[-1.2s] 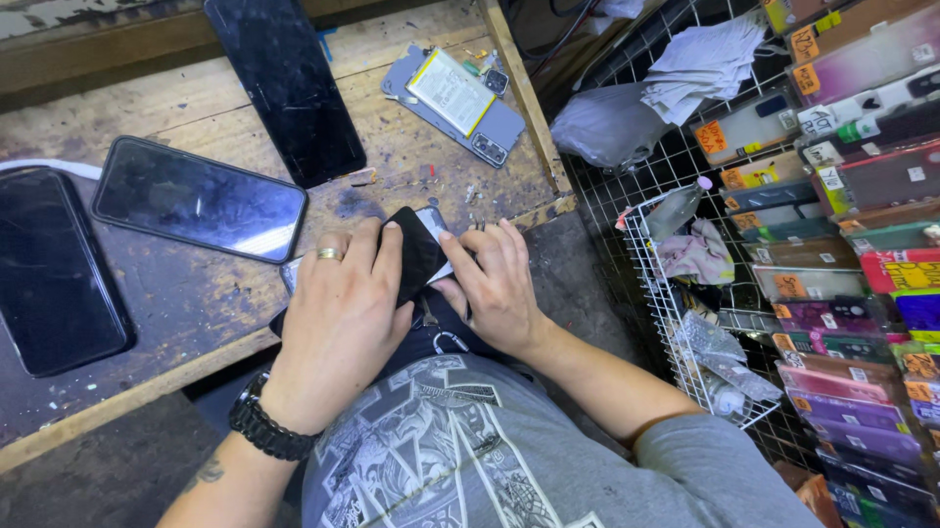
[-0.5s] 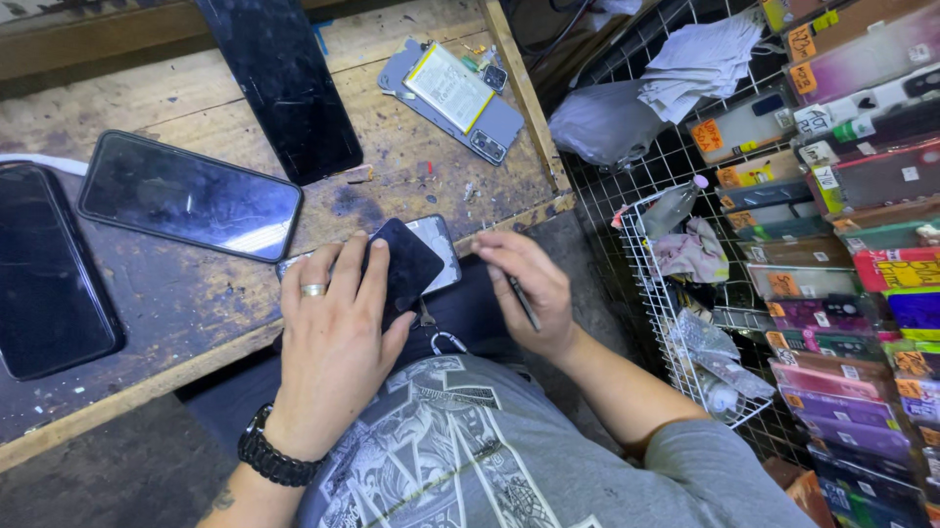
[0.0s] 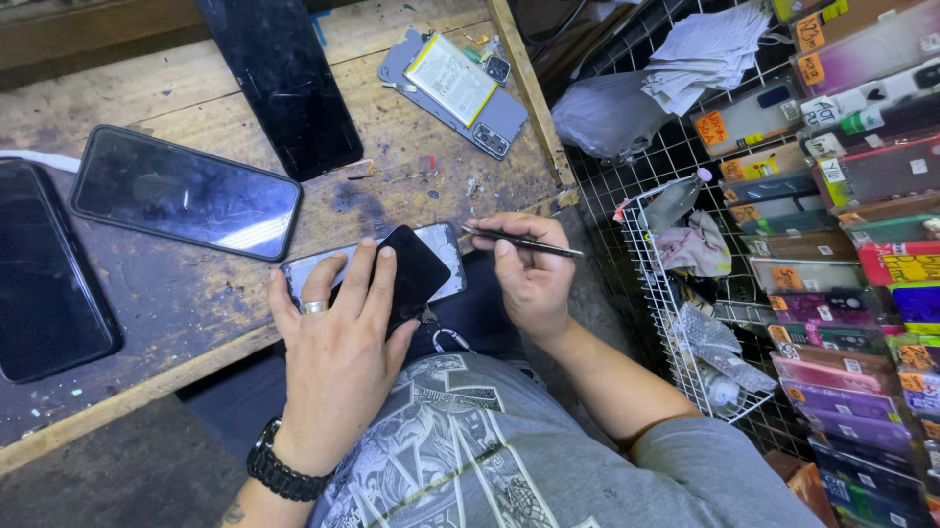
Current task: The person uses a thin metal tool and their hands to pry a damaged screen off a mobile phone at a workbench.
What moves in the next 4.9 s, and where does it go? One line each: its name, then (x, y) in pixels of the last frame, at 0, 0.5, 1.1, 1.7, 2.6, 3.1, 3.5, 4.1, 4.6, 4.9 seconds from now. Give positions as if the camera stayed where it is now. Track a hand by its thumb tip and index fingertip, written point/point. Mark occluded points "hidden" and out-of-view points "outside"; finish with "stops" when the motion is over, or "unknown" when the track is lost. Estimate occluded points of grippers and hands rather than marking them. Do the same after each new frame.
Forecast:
thin metal pry tool: (524, 242) (506, 256) (509, 253) (513, 250) (511, 252) (517, 255) (511, 260) stops
right hand: (498, 244)/(507, 226) (476, 251)/(487, 237) stops

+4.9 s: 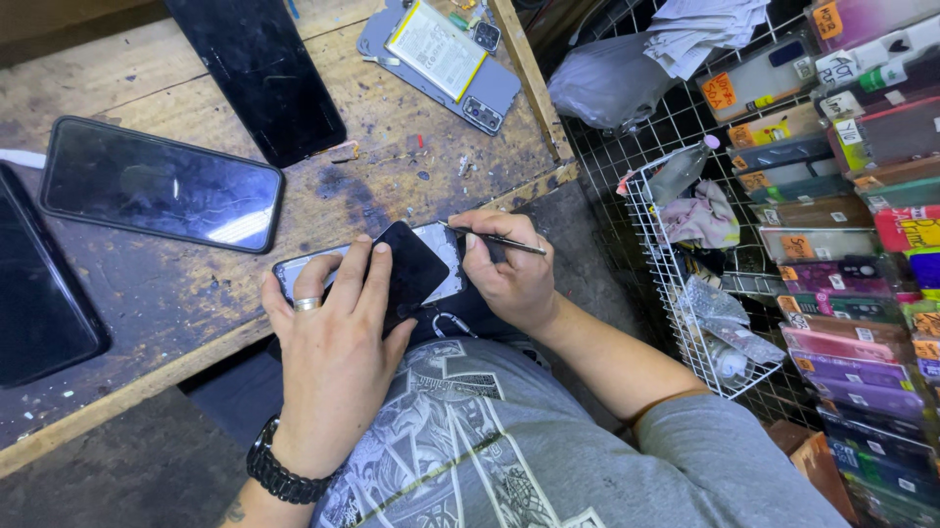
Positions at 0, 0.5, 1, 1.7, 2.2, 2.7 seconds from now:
thin metal pry tool: (502, 241) (503, 234) (466, 241) (505, 220) (496, 235) (494, 228)
right hand: (470, 237)/(480, 222) (478, 212)/(472, 204) (443, 226)/(442, 217) (480, 229)/(466, 212) (470, 236)/(468, 222) (471, 233)/(470, 220)

